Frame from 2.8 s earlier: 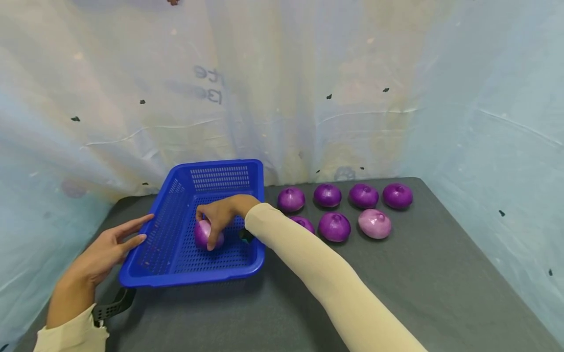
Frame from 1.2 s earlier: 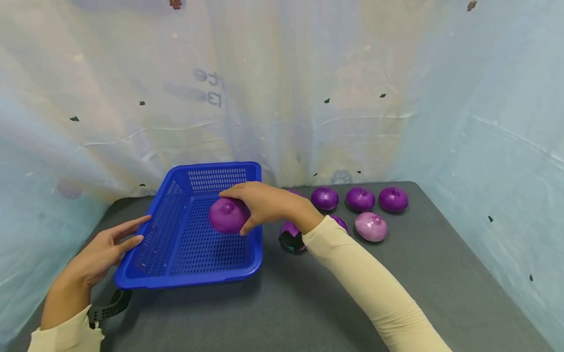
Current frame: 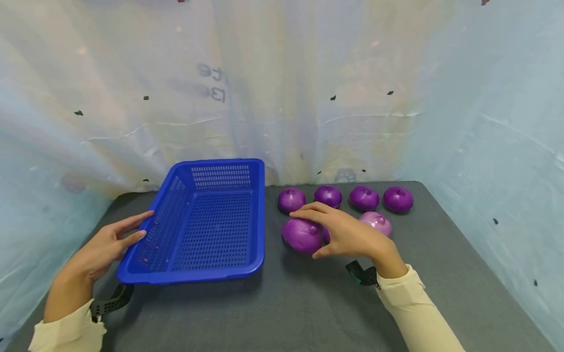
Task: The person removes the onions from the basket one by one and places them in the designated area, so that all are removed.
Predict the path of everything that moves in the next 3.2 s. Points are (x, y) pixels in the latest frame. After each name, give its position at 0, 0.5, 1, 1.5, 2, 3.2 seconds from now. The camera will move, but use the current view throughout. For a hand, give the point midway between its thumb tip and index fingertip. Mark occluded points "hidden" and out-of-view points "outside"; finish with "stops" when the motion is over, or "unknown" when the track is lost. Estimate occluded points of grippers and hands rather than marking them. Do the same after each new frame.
purple onion with pale underside: (303, 235) (322, 225) (345, 213) (381, 201) (409, 199) (417, 225)
right hand: (297, 237) (314, 229) (338, 215) (372, 201) (403, 199) (412, 224)

